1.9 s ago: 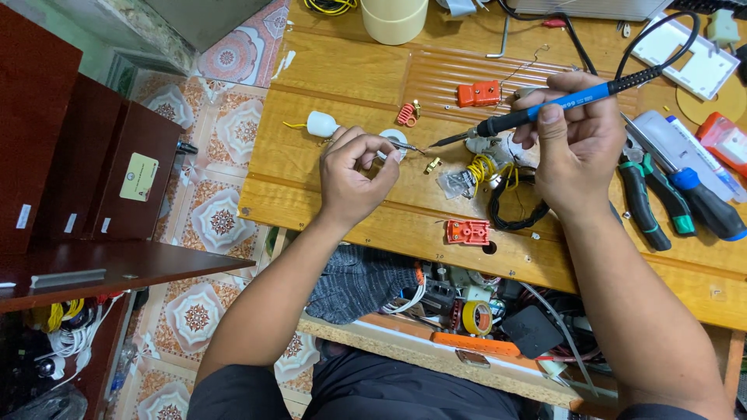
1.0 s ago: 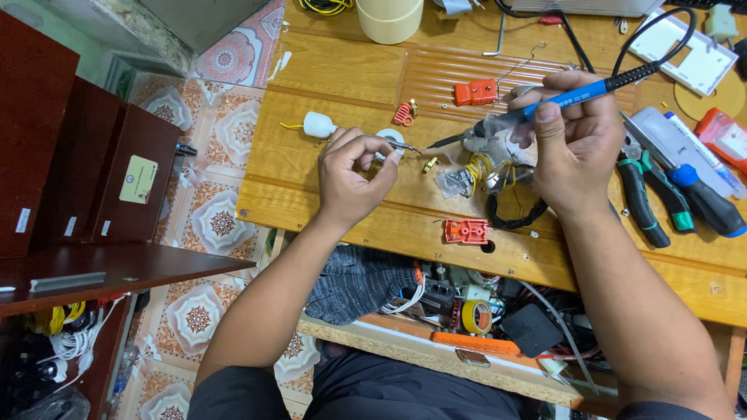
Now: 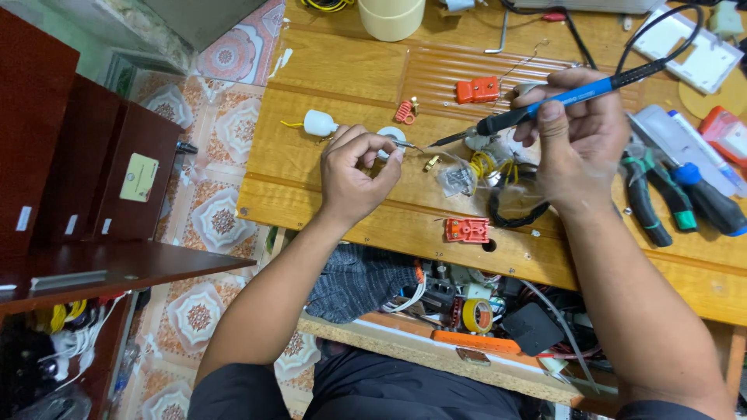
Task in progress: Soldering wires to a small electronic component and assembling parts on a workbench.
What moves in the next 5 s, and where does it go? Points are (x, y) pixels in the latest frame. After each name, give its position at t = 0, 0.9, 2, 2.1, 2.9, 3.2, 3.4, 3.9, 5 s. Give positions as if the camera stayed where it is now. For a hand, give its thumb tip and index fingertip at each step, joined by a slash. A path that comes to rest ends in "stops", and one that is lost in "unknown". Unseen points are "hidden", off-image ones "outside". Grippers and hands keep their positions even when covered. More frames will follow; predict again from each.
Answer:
blue and black soldering iron: (549, 105) (558, 100) (567, 96) (566, 96) (549, 106) (549, 107) (548, 108) (553, 105) (546, 106)
right hand: (548, 99)/(557, 84) (555, 94)/(562, 73) (567, 89)/(576, 80) (564, 90)/(575, 81) (548, 102)/(560, 93) stops

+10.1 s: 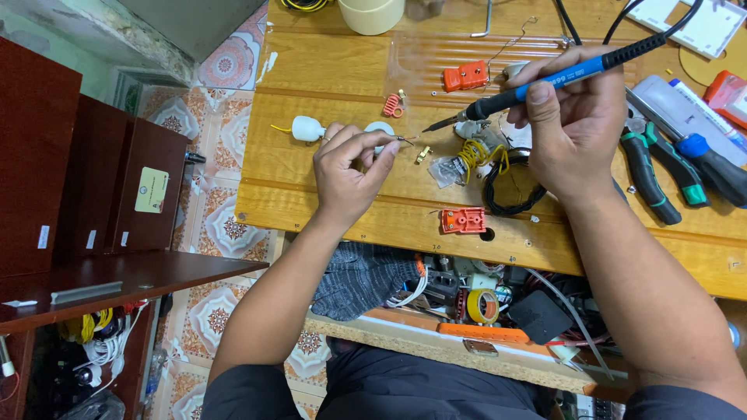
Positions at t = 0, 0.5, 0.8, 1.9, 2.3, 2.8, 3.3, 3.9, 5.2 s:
blue and black soldering iron: (539, 86) (533, 89) (532, 89) (532, 89) (541, 85) (538, 88) (532, 90) (530, 89) (567, 35)
left hand: (396, 142)/(393, 141) (398, 142)/(396, 143) (400, 142)/(396, 143) (400, 141)/(396, 142) (393, 140)/(390, 139) (398, 142)/(394, 142) (401, 143)/(398, 138) (401, 142)/(398, 138) (393, 197)/(388, 192)
right hand: (538, 80)/(552, 72) (531, 85)/(546, 74) (530, 86)/(543, 73) (531, 87)/(544, 74) (541, 81)/(552, 71) (537, 81)/(552, 72) (530, 85)/(545, 74) (528, 85)/(544, 74) outside

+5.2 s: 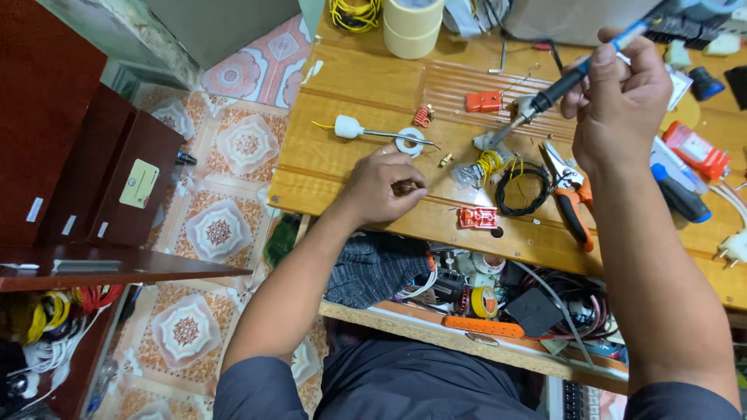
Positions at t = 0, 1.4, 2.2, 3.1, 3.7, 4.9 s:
blue and black soldering iron: (579, 72) (362, 72) (356, 80) (345, 78) stops
left hand: (425, 191)/(420, 187) (425, 207)/(413, 192) (426, 207)/(414, 192) (409, 150)/(420, 128) (434, 152)/(434, 143) (428, 152)/(427, 146)
right hand: (603, 43)/(605, 37) (357, 73)/(364, 76) (344, 83)/(363, 74) (461, 135)/(461, 121) (441, 163)/(446, 154) (440, 160)/(439, 144)

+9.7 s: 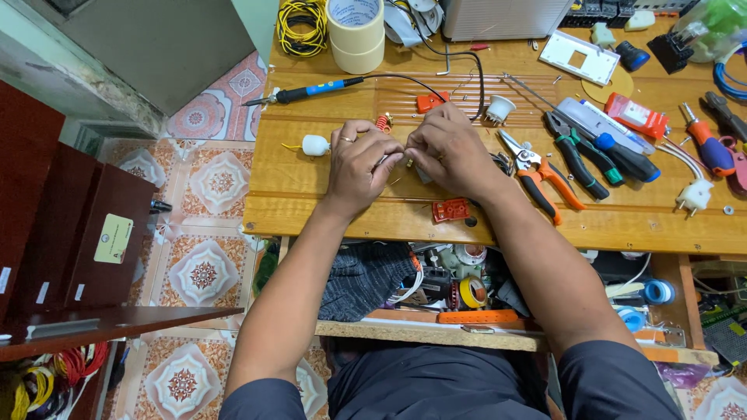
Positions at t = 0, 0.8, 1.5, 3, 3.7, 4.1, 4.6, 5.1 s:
right hand: (407, 150)/(412, 147) (410, 141)/(412, 133) (403, 146)/(405, 142) (407, 146)/(409, 144) (416, 133)/(412, 131) (404, 149)/(405, 143) (403, 151)/(405, 146) (406, 150)/(411, 151)

